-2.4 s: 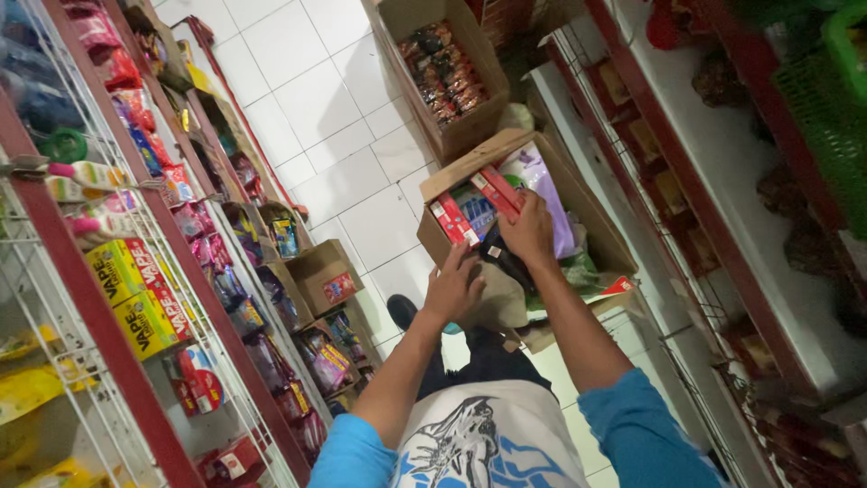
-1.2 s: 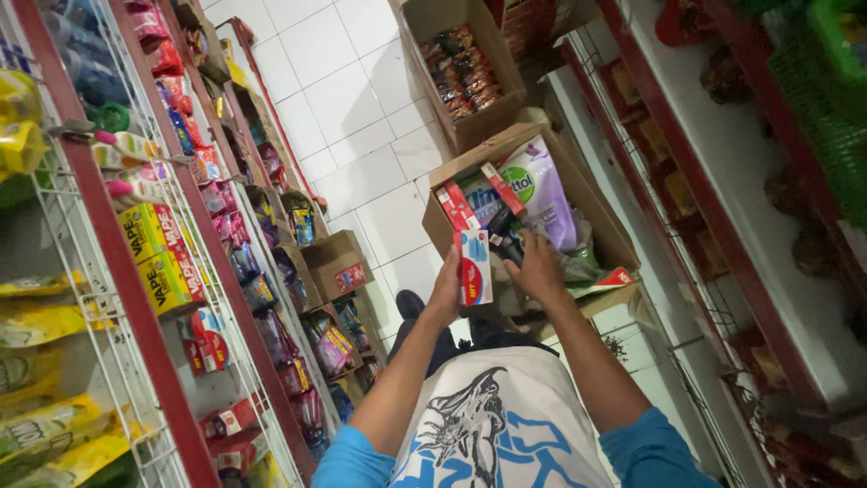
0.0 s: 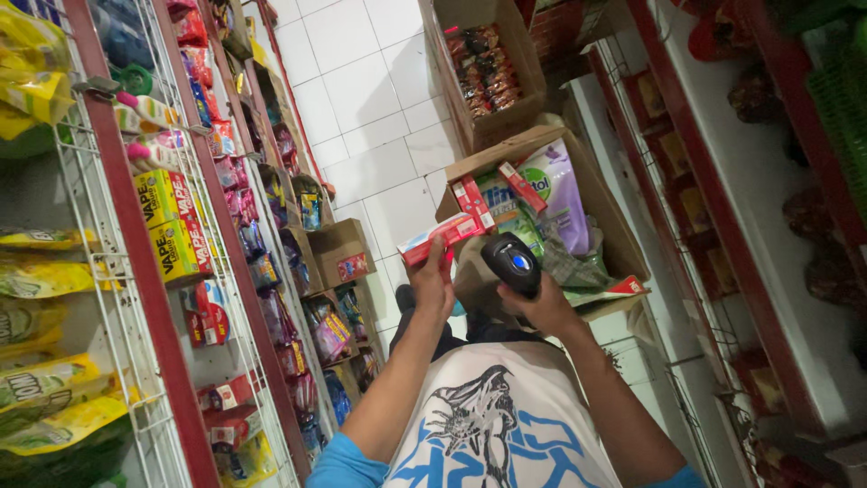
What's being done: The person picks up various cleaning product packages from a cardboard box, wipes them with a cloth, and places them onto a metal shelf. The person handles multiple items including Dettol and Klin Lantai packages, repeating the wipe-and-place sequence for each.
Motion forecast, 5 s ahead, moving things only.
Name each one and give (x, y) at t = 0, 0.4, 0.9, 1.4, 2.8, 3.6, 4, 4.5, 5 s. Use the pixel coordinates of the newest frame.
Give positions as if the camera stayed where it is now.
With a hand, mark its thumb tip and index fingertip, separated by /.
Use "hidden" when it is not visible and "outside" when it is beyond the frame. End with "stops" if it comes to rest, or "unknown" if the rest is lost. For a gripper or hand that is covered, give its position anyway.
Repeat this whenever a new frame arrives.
black barcode scanner: (512, 264) (506, 268) (518, 210) (534, 250) (523, 271) (511, 228) stops
checked wiping cloth: (583, 264) (583, 264) (583, 264) (583, 264) (583, 264) (583, 264) (601, 245) (539, 262) (523, 248)
red and white HIT box: (438, 240) (437, 240) (444, 249) (443, 254) (457, 256) (484, 262) (496, 253) (467, 234) (467, 254)
red and white HIT box: (522, 187) (522, 187) (517, 182) (483, 260) (472, 262) (503, 266) (516, 257) (488, 225) (488, 259)
left hand: (437, 241)/(425, 235) (439, 242)/(431, 234) (445, 239)/(445, 237) (435, 236)/(449, 245) (475, 263)/(461, 247) (501, 264)/(501, 255) (512, 259)/(508, 245) (481, 244)/(498, 242) (485, 262)/(495, 255)
right hand: (499, 294)/(507, 279) (498, 301)/(501, 285) (516, 233)/(528, 202) (533, 277)/(529, 249) (523, 298)/(526, 276) (563, 263)/(567, 254) (579, 268)/(583, 263) (538, 242)/(541, 233) (528, 221)/(539, 209)

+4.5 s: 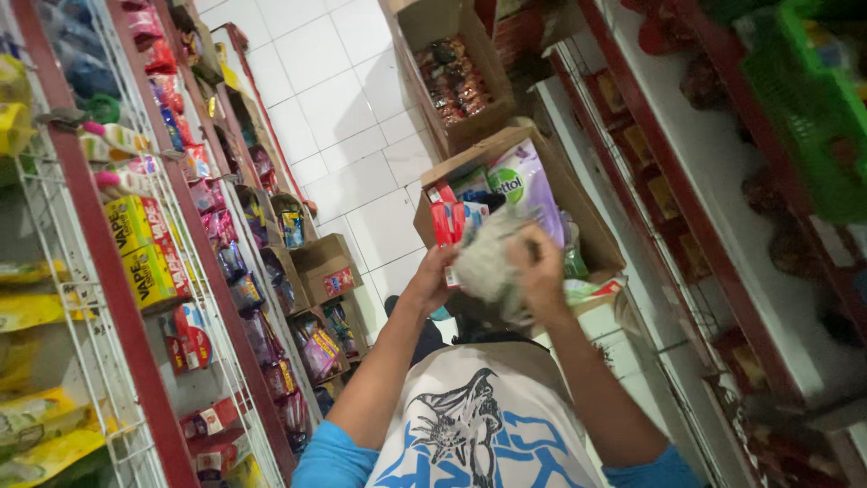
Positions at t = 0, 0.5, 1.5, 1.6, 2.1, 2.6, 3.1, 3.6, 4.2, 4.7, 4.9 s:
checked wiping cloth: (493, 260) (496, 240) (447, 275) (425, 286) (390, 305) (367, 353) (273, 337) (239, 350) (227, 349) (215, 357) (223, 358)
red and white HIT box: (444, 237) (447, 255) (407, 239) (409, 239) (371, 272) (314, 329) (242, 329) (219, 341) (210, 344) (204, 336) (205, 339)
red and white HIT box: (463, 226) (466, 260) (418, 233) (416, 232) (367, 266) (293, 328) (219, 361) (196, 377) stops
left hand: (458, 246)/(476, 243) (462, 264)/(473, 256) (413, 251)/(412, 243) (396, 261)/(426, 246) (362, 294)/(371, 276) (256, 362)/(235, 352) (210, 394)/(192, 397) (206, 395)/(168, 410) (205, 391)/(165, 413) (215, 377)/(172, 398) (216, 372)/(162, 401)
right hand: (512, 241)/(515, 231) (502, 220)/(511, 208) (458, 299)/(446, 266) (441, 316)/(422, 280) (426, 330)/(398, 302) (342, 351)/(334, 328) (237, 342)/(211, 316) (186, 344)/(181, 327) (176, 349)/(162, 328) (163, 353)/(152, 323) (173, 359)/(161, 340)

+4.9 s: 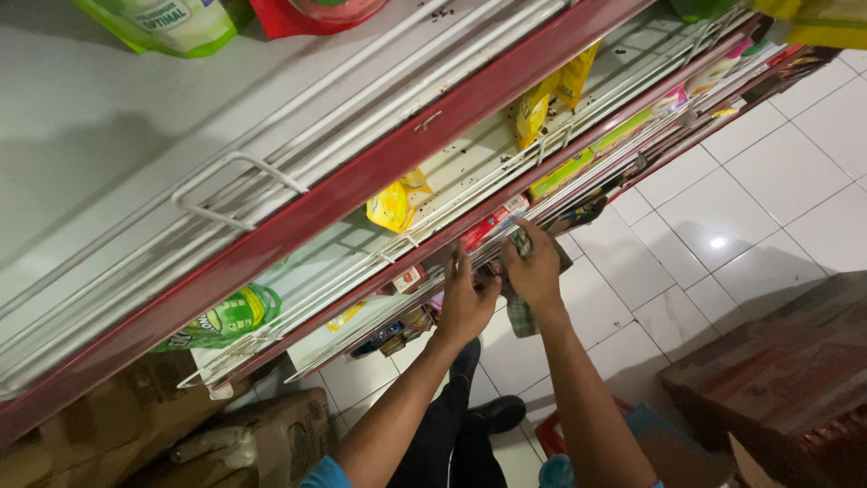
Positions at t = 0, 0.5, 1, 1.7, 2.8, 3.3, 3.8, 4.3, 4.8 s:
checked wiping cloth: (520, 287) (514, 285) (502, 279) (551, 363) (568, 341) (560, 341) (552, 340) (543, 340) (543, 315)
red and white HIT box: (493, 224) (490, 224) (487, 227) (489, 246) stops
red and white HIT box: (494, 268) (494, 268) (494, 268) (494, 268) (574, 277) (567, 271) (569, 271) (589, 274) (592, 250)
small open cardboard box with red sachet: (553, 253) (553, 253) (553, 253) (553, 253) (544, 284) (536, 273) (540, 273) (533, 269) (528, 256)
left hand: (499, 280)/(457, 239) (504, 293)/(478, 238) (502, 298)/(483, 244) (540, 334)/(541, 307) (538, 313)/(540, 290) (548, 319)/(546, 302) (549, 310)/(547, 293) (545, 305)/(544, 285) (547, 294)/(549, 270)
right hand: (505, 239)/(519, 219) (507, 224)/(529, 227) (507, 225)/(509, 235) (571, 327)/(569, 336) (545, 291)/(553, 292) (530, 290)/(531, 298) (531, 288)/(533, 296) (566, 308)/(566, 308) (558, 283)/(554, 275)

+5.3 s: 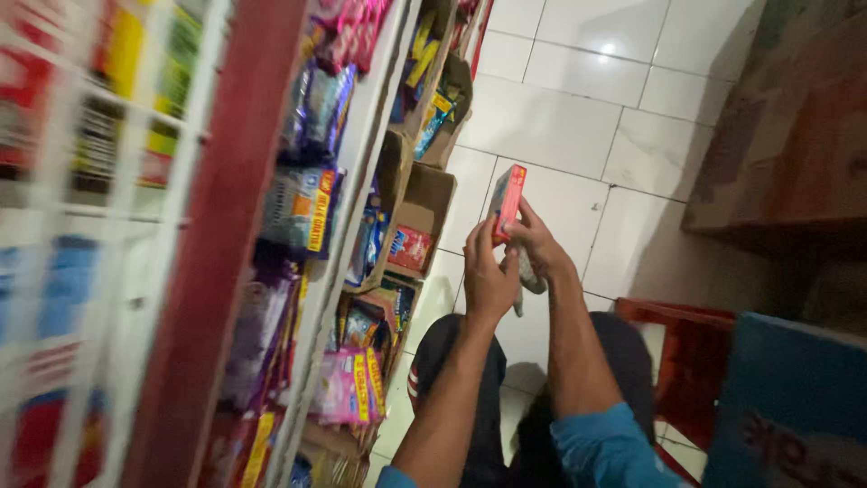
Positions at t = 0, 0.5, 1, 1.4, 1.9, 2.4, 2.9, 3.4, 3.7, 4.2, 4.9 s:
checked wiping cloth: (527, 275) (568, 305) (504, 449) (414, 443) (391, 413) (415, 404) (403, 397) (414, 396) (437, 411) (724, 448) (810, 459)
red and white HIT box: (507, 205) (558, 286) (425, 465) (332, 461) (314, 415) (323, 370) (319, 369) (330, 373) (341, 351) (360, 312) (360, 312)
pair of red and white HIT boxes: outside outside outside outside outside outside outside outside outside outside (771, 330)
left hand: (513, 252)/(493, 218) (547, 324)/(527, 296) (433, 481)/(391, 480) outside (402, 485)/(298, 487) (410, 446)/(315, 430) (385, 454)/(303, 435) (426, 452)/(357, 412) (453, 445)/(387, 414) (722, 449)/(707, 418) (734, 361)/(741, 325)
right hand: (506, 228)/(512, 191) (582, 240)/(569, 243) (470, 383)/(476, 355) (360, 377)/(368, 349) (334, 355)/(360, 309) (364, 351)/(363, 314) (369, 343)/(371, 330) (392, 327)/(357, 319) (419, 321)/(401, 330) (728, 442)/(736, 417) (842, 483)/outside

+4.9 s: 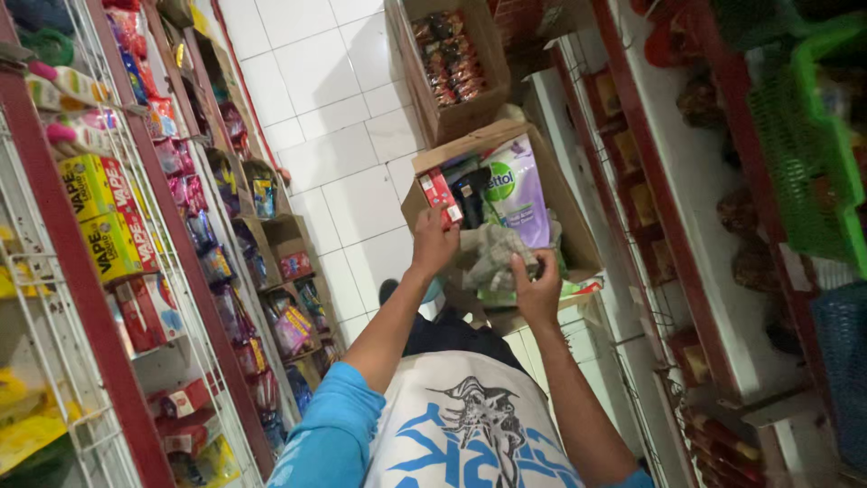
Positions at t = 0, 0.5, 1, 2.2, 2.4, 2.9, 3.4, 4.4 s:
checked wiping cloth: (497, 255) (472, 252) (466, 252) (467, 247) (467, 246) (481, 232) (482, 161) (483, 238)
pair of red and white HIT boxes: (440, 197) (445, 189) (450, 186) (451, 172) (453, 168) (438, 164) (443, 140) (468, 184)
left hand: (455, 226)/(446, 204) (441, 238)/(440, 205) (443, 238)/(448, 205) (447, 229)/(444, 198) (448, 214)/(447, 188) (445, 184)/(453, 179) (443, 167)/(459, 165) (452, 172)/(480, 179)
right hand: (514, 258)/(526, 257) (456, 219)/(472, 205) (465, 225)/(480, 210) (457, 213)/(474, 196) (462, 211)/(482, 192) (467, 213)/(477, 191) (459, 208)/(468, 166) (482, 242)/(494, 204)

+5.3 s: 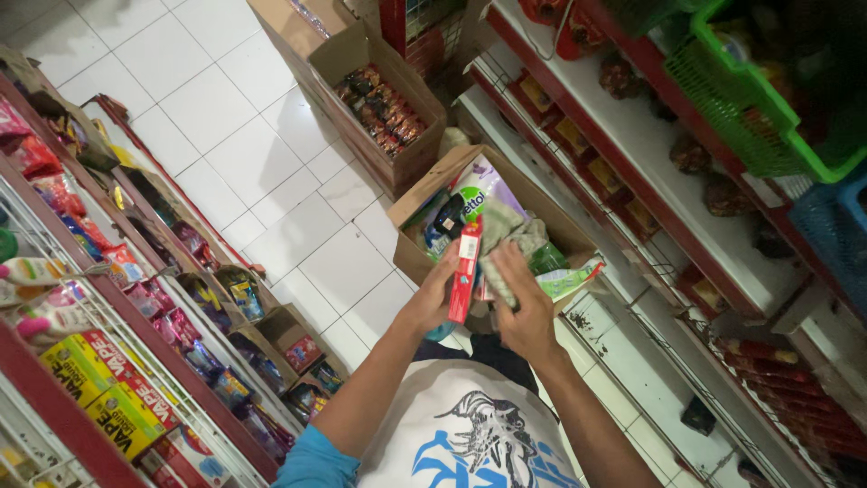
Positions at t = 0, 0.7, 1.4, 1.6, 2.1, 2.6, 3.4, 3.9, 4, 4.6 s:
black barcode scanner: (448, 218) (448, 218) (448, 218) (448, 218) (448, 218) (448, 218) (446, 216) (488, 218) (499, 243) (496, 271)
checked wiping cloth: (508, 251) (517, 245) (507, 268) (511, 283) (502, 258) (522, 225) stops
pair of red and white HIT boxes: (466, 271) (474, 283) (477, 274) (465, 275) (464, 260) (418, 273) (429, 264) (424, 272) (427, 281) (443, 289)
left hand: (455, 254)/(475, 234) (455, 254)/(469, 254) (475, 263)/(465, 236) (482, 281)/(443, 230) (472, 283)/(461, 240) (427, 276)/(411, 262) (399, 255)/(427, 249) (404, 266)/(430, 257) (410, 268)/(438, 267) (428, 277)/(451, 276)
right hand: (499, 290)/(496, 254) (503, 303)/(490, 275) (505, 285)/(505, 259) (516, 284)/(514, 266) (506, 291)/(499, 265) (531, 249)/(527, 226) (453, 255)/(476, 233) (496, 261)/(489, 240) (496, 279)/(495, 259) (520, 300)/(515, 273)

